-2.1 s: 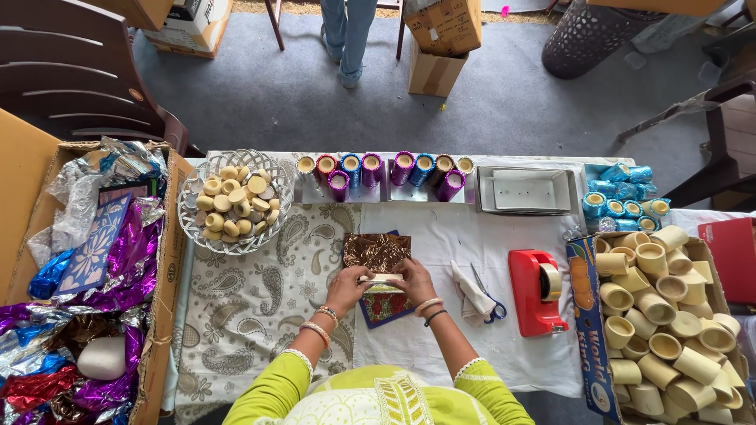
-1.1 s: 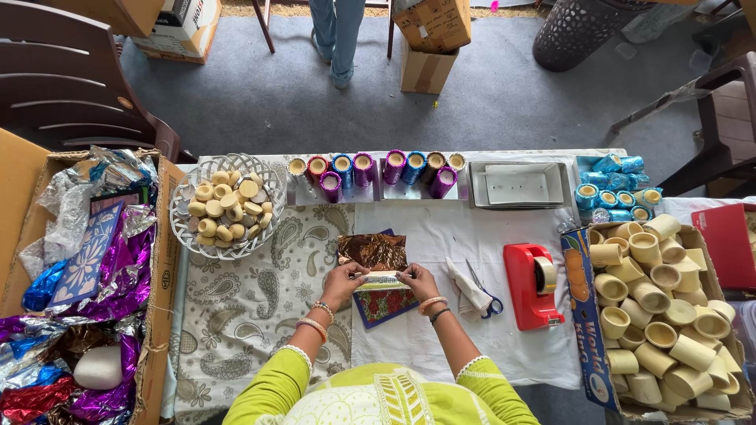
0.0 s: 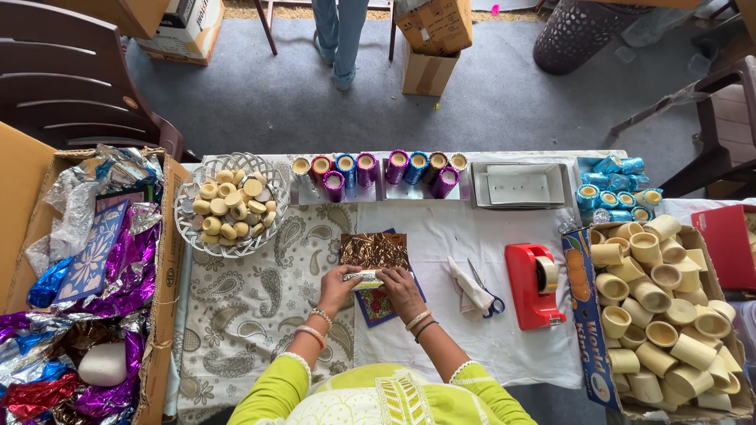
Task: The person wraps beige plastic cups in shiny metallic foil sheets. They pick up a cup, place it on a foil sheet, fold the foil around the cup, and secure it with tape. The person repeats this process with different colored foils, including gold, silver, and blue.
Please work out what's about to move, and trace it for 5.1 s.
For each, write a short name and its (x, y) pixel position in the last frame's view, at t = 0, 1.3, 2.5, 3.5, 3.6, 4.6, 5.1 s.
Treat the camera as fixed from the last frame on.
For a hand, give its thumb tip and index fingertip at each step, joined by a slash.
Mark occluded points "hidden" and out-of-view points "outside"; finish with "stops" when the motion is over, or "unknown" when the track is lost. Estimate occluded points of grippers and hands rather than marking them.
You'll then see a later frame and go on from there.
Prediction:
left hand: (361, 278)/(360, 269) (363, 288)/(375, 276) stops
right hand: (382, 287)/(377, 272) (488, 290)/(489, 287) (563, 315)/(564, 314) (557, 332)/(569, 329) (556, 330)/(568, 329) (385, 278)/(395, 270) (382, 275)/(390, 266)

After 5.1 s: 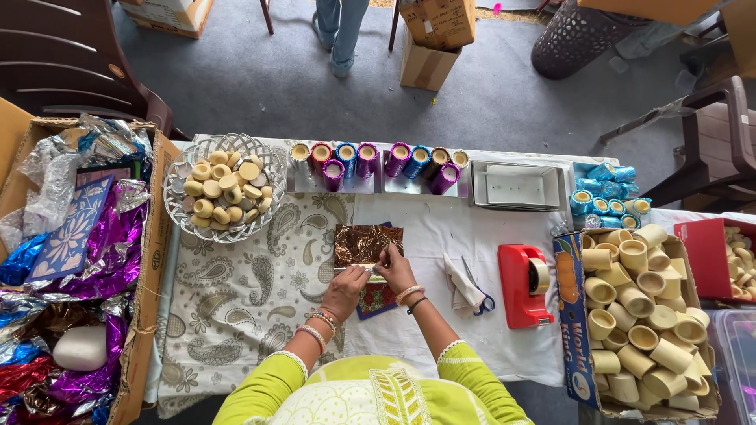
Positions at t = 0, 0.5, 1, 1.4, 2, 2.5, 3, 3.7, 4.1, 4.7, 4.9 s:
bronze and silver foil sheet: (367, 249) (367, 249) (369, 247) (366, 248) (370, 249) (366, 257) (371, 261) (376, 265) (375, 264) (368, 259) (364, 259)
blue-bordered red floral card: (374, 290) (374, 290) (374, 290) (374, 290) (374, 290) (374, 278) (373, 278) (372, 272) stops
left hand: (359, 280)/(367, 271) (359, 280)/(367, 272) (359, 280)/(368, 270) (357, 280)/(367, 270) (348, 243)/(347, 221) (348, 251)/(351, 244) (353, 263)/(367, 251) (355, 261)/(364, 257) (356, 263)/(361, 260) (349, 270)/(350, 268) (337, 256)/(333, 254)
right hand: (375, 265)/(384, 256) (376, 267)/(381, 256) (377, 272)/(373, 262) (377, 276)/(379, 254) (378, 281)/(369, 258) (378, 275)/(377, 255) (379, 272)/(379, 260) (391, 262)/(387, 255) (391, 274)/(389, 270) stops

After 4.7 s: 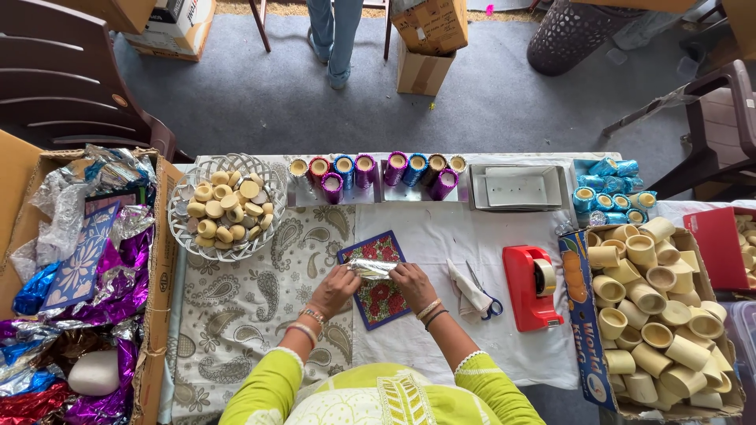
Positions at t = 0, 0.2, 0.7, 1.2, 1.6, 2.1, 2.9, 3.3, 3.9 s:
left hand: (354, 282)/(354, 280) (340, 268)/(336, 267) (339, 254)/(343, 250) (342, 253)/(347, 251) (338, 255)/(339, 250) (364, 275)/(371, 267) (354, 270)/(362, 261) (366, 271)/(377, 259) (366, 271)/(378, 261)
right hand: (397, 279)/(394, 275) (398, 279)/(393, 275) (397, 279)/(394, 277) (397, 279)/(394, 276) (397, 279)/(393, 275) (399, 275)/(393, 268) (399, 276)/(392, 265) (399, 276)/(393, 265) (497, 299)/(499, 295)

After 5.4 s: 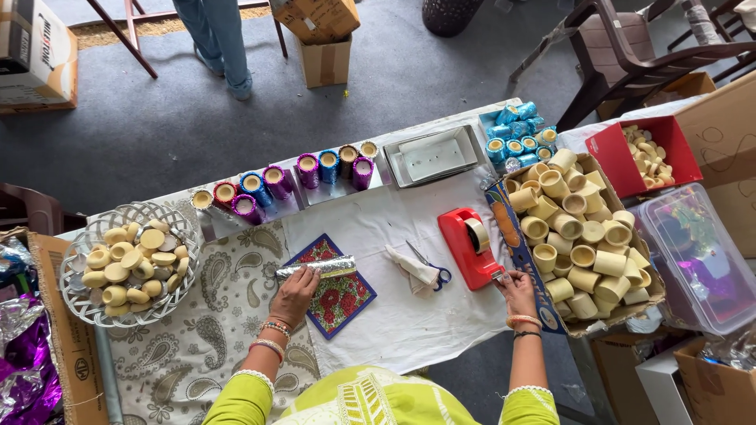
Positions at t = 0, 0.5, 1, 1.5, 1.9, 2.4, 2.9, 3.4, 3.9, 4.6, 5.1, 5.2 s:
bronze and silver foil sheet: (319, 268) (320, 268) (319, 271) (309, 271) (309, 270) (309, 270) (310, 270) (319, 271) (335, 266) (329, 273) stops
left hand: (308, 284)/(318, 268) (308, 284)/(318, 269) (309, 285)/(316, 271) (308, 286)/(313, 273) (308, 286)/(313, 272) (308, 286)/(312, 275) (306, 288)/(316, 275) (311, 287)/(316, 273) (327, 285)/(322, 265) (330, 288)/(326, 258) (328, 277)/(326, 262) (329, 276)/(326, 262)
right hand: (506, 273)/(508, 271) (505, 276)/(504, 274) (440, 295)/(440, 295) (328, 269)/(331, 266) (323, 272)/(326, 268) (322, 271)/(325, 260) (328, 272)/(333, 252) (338, 276)/(348, 251) (342, 278)/(355, 255) (337, 280)/(331, 261) (336, 275)/(340, 263) (337, 275)/(340, 264)

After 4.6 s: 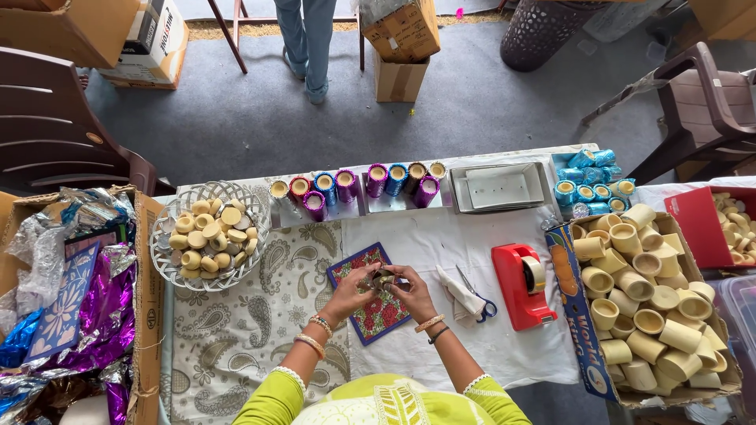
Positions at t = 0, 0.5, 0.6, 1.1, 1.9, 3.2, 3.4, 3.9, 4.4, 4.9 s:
left hand: (379, 293)/(381, 264) (379, 283)/(380, 268) (381, 281)/(380, 267) (378, 277)/(372, 270) (379, 280)/(380, 271) (374, 298)/(378, 279) (370, 299)/(376, 278) (377, 300)/(380, 278) (371, 299)/(382, 276) (368, 298)/(380, 275)
right hand: (387, 287)/(385, 268) (387, 282)/(392, 271) (387, 282)/(392, 272) (389, 283)/(385, 274) (386, 275)/(383, 266) (386, 276)/(382, 267) (385, 275)/(383, 267) (392, 273)/(391, 265) (556, 304)/(562, 300) (545, 306)/(549, 306)

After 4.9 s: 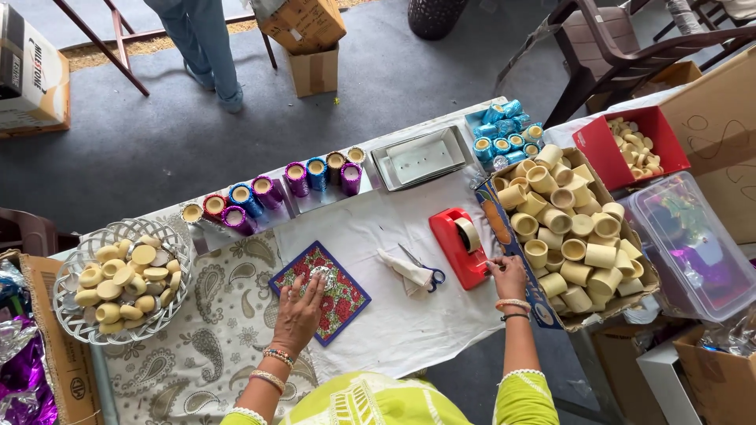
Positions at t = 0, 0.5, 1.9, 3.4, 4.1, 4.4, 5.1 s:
left hand: (315, 302)/(321, 277) (314, 305)/(321, 278) (315, 315)/(320, 284) (317, 309)/(320, 294) (321, 292)/(316, 266) (317, 290)/(307, 268) (321, 294)/(316, 270)
right hand: (488, 262)/(491, 262) (493, 268)/(496, 266) (334, 278)/(334, 275) (323, 280)/(331, 264) (355, 266)/(353, 270) (349, 270)/(346, 263) (322, 297)/(331, 259)

